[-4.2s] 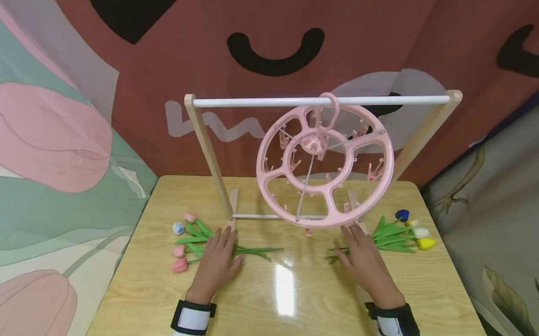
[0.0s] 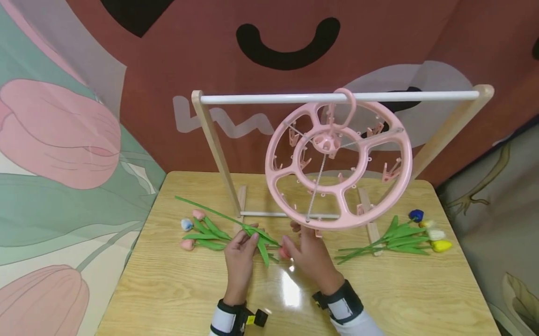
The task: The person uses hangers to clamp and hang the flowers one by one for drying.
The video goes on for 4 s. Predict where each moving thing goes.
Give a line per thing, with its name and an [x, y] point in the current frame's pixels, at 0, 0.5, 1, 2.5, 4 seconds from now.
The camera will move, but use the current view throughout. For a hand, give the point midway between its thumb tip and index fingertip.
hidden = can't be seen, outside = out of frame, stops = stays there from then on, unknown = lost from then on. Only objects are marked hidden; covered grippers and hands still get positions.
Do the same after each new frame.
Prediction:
deep pink tulip: [250, 230] [260, 229] [266, 223] [273, 218] [287, 214]
left hand: [260, 231] [269, 231] [274, 226] [279, 224] [241, 246]
right hand: [289, 230] [291, 209] [287, 208] [286, 213] [312, 244]

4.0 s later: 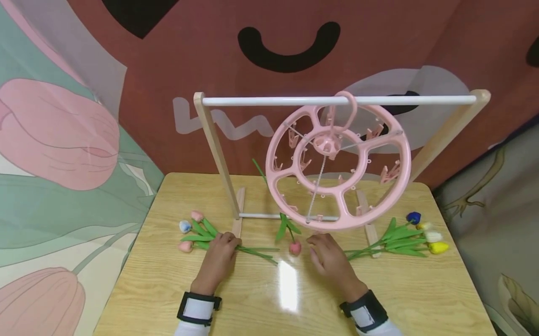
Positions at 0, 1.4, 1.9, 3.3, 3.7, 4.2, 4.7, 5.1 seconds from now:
light pink tulip: [217, 245] [222, 239] [234, 239] [268, 227] [270, 231] [274, 233] stops
left hand: [240, 248] [242, 242] [244, 235] [272, 231] [281, 235] [285, 237] [288, 237] [289, 239]
right hand: [311, 245] [274, 246] [280, 239] [289, 245] [293, 245] [326, 228] [316, 224] [300, 226]

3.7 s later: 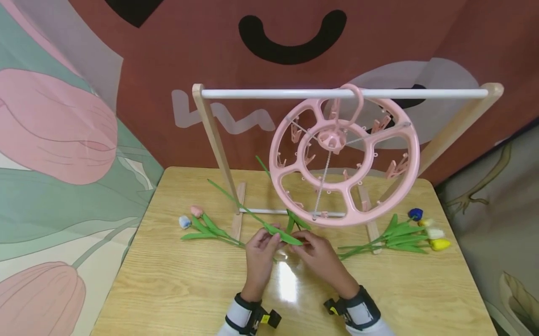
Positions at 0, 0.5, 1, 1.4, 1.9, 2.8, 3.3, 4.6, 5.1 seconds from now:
light pink tulip: [270, 228] [274, 230] [278, 230] [278, 231] [280, 233] [278, 227] [266, 219] [284, 215] [284, 215]
left hand: [282, 232] [286, 234] [289, 234] [290, 236] [291, 236] [288, 233] [275, 224] [244, 232] [231, 239]
right hand: [293, 242] [327, 225] [318, 222] [302, 223] [295, 218] [300, 223] [323, 232] [300, 254] [277, 253]

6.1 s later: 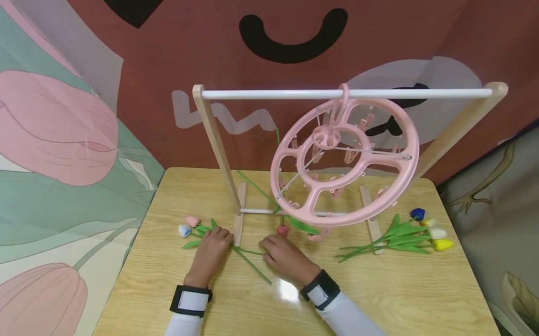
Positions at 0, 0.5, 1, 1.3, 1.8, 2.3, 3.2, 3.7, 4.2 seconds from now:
light pink tulip: [219, 236] [231, 229] [246, 228] [250, 227] [249, 227] [253, 225] [280, 231] [287, 232] [293, 233]
left hand: [231, 241] [239, 234] [253, 232] [250, 228] [245, 225] [272, 233] [294, 241] [298, 243] [304, 244]
right hand: [263, 250] [259, 239] [259, 236] [262, 233] [272, 246] [283, 248] [330, 219] [318, 224] [312, 223]

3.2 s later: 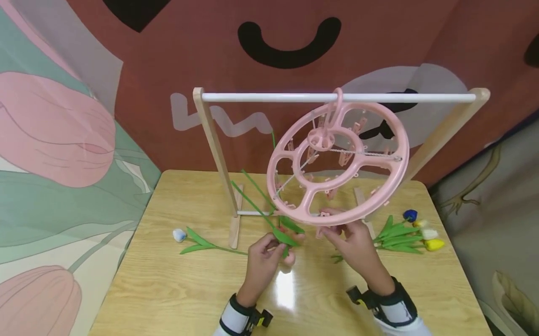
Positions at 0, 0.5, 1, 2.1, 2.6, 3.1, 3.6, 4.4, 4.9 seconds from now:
light pink tulip: [276, 231] [283, 233] [290, 234] [319, 229] stops
light blue tulip: [211, 245] [211, 245] [211, 245] [211, 245] [211, 245] [217, 245] [243, 253] [290, 260] [334, 255]
left hand: [290, 241] [294, 243] [300, 244] [281, 238] [249, 246] [244, 250] [273, 258] [313, 260] [315, 254]
right hand: [325, 220] [314, 224] [308, 223] [336, 226] [354, 225] [362, 231] [351, 247] [341, 259] [322, 265]

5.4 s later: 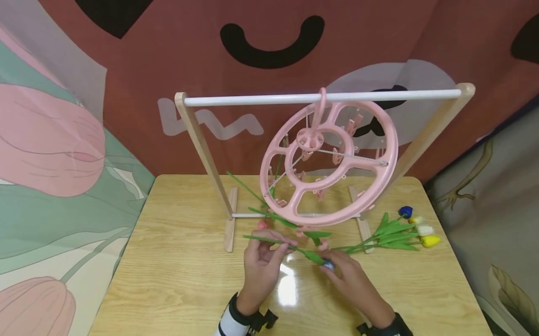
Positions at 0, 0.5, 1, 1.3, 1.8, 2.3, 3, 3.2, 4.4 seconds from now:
light blue tulip: [303, 251] [308, 247] [303, 248] [302, 249] [299, 248] [297, 249] [291, 246] [288, 242] [261, 221]
left hand: [287, 243] [307, 247] [313, 247] [313, 255] [313, 253] [309, 253] [300, 241] [297, 238] [271, 221]
right hand: [320, 264] [326, 260] [342, 248] [369, 215] [358, 202] [345, 213] [310, 231] [305, 229] [305, 245]

